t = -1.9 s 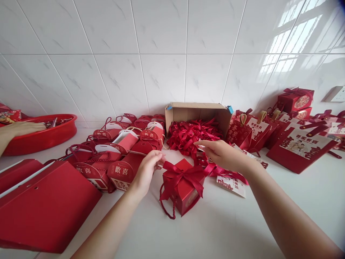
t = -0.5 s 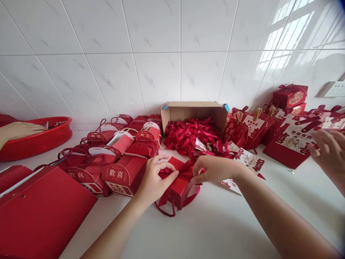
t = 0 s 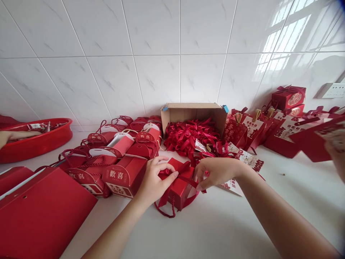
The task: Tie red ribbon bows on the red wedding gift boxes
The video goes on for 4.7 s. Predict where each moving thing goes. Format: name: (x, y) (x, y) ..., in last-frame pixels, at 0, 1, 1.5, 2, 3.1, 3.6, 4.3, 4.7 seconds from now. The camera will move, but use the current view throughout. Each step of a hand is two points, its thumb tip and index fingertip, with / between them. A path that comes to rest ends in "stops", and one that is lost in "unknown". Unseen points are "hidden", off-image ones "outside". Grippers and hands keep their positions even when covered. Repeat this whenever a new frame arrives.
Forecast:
small red gift box with ribbon bow: (178, 185) (175, 181) (265, 139) hidden (281, 151) stops
plain red tapered gift box: (44, 213) (44, 213) (44, 213) (44, 213) hidden (142, 222) (175, 204) (173, 206)
right hand: (199, 190)/(202, 196) (178, 211)/(189, 162) (249, 145)/(292, 144) unknown

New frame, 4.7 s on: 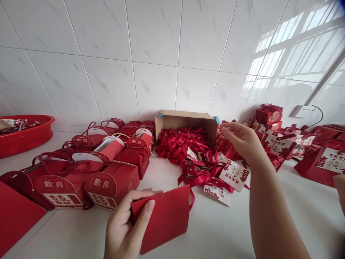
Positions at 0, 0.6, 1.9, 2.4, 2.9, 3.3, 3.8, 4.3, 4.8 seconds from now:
plain red tapered gift box: (163, 219) (164, 214) (149, 230) (152, 230) (153, 228) (157, 222) (159, 219) (154, 222) (142, 229)
white wedding couple card: (234, 175) (232, 159) (155, 216) (157, 216) (156, 214) (158, 212) (157, 210) (157, 210) (152, 216)
dark red handle strap: hidden hidden hidden hidden hidden hidden hidden (219, 145) (172, 220)
left hand: (153, 199)/(152, 196) (152, 204)/(150, 197) (144, 208)/(144, 199) (147, 206)/(144, 195) (148, 204)/(144, 196) (149, 202)/(140, 198) (151, 202)/(141, 197) (149, 203)/(142, 200) (140, 213)/(138, 206)
right hand: (221, 131)/(218, 129) (232, 146)/(235, 147) (167, 195)/(158, 191) (164, 194)/(159, 206) (173, 199)/(163, 207) (203, 149)/(197, 148) (206, 161)/(207, 162) (219, 136)/(216, 133) (192, 213)/(192, 230)

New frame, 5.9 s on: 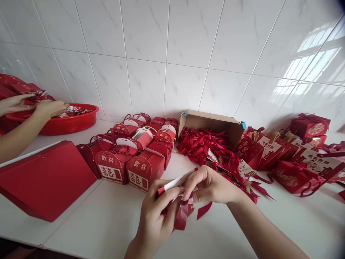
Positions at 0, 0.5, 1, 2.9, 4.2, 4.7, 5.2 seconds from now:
plain red tapered gift box: (175, 201) (176, 202) (180, 202) (164, 224) (167, 222) (165, 222) (163, 226)
white wedding couple card: (174, 189) (176, 193) (181, 191) (168, 216) (175, 212) (176, 211) (170, 214)
dark red handle strap: (182, 214) (181, 208) (184, 195) (158, 246) (164, 224) (165, 224) (165, 239)
left hand: (174, 197)/(184, 190) (170, 192)/(180, 182) (173, 191)/(174, 173) (146, 221)/(151, 222) unknown
right hand: (188, 207)/(182, 202) (186, 200)/(180, 202) (190, 184)/(188, 185) (184, 244)/(174, 246) (183, 226)/(179, 222) (180, 229)/(186, 220) (183, 231)/(186, 227)

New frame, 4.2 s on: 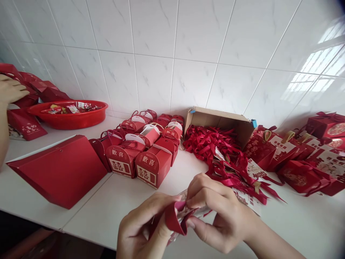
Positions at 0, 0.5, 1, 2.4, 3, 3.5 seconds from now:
plain red tapered gift box: (178, 216) (177, 216) (176, 219) (178, 198) stops
white wedding couple card: (186, 207) (188, 207) (182, 208) (181, 189) (184, 189) (181, 192)
dark red handle strap: (175, 218) (176, 218) (177, 232) (170, 218) (169, 222) (170, 213)
right hand: (193, 221)/(190, 217) (191, 224)/(197, 216) (195, 226)/(199, 223) (191, 211)/(187, 203) (191, 214)/(186, 213) (189, 212)/(185, 209)

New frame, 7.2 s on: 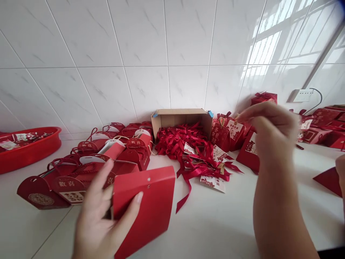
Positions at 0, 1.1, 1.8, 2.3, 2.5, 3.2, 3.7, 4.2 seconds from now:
plain red tapered gift box: hidden (147, 200) (144, 205) (129, 223) (140, 209) (142, 211) (143, 210) (145, 211)
white wedding couple card: hidden hidden (177, 149) (158, 200) (159, 191) (155, 198) stops

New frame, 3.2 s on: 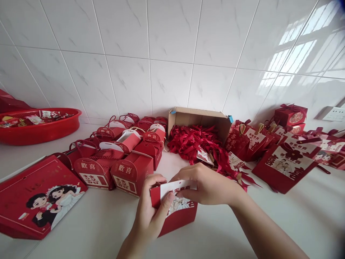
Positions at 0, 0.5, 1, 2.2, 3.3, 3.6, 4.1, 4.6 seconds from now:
dark red handle strap: hidden hidden hidden hidden (212, 152) (222, 142) (233, 139) (226, 136)
left hand: (170, 189)/(164, 180) (168, 190)/(164, 183) (167, 191)/(164, 185) (169, 188)/(164, 188) stops
right hand: (182, 195)/(167, 192) (180, 195)/(169, 188) (178, 196)/(170, 190) (202, 157)/(202, 157) (215, 155)/(216, 155) (224, 142)/(224, 140) (234, 140)/(234, 139) (227, 138)/(229, 137)

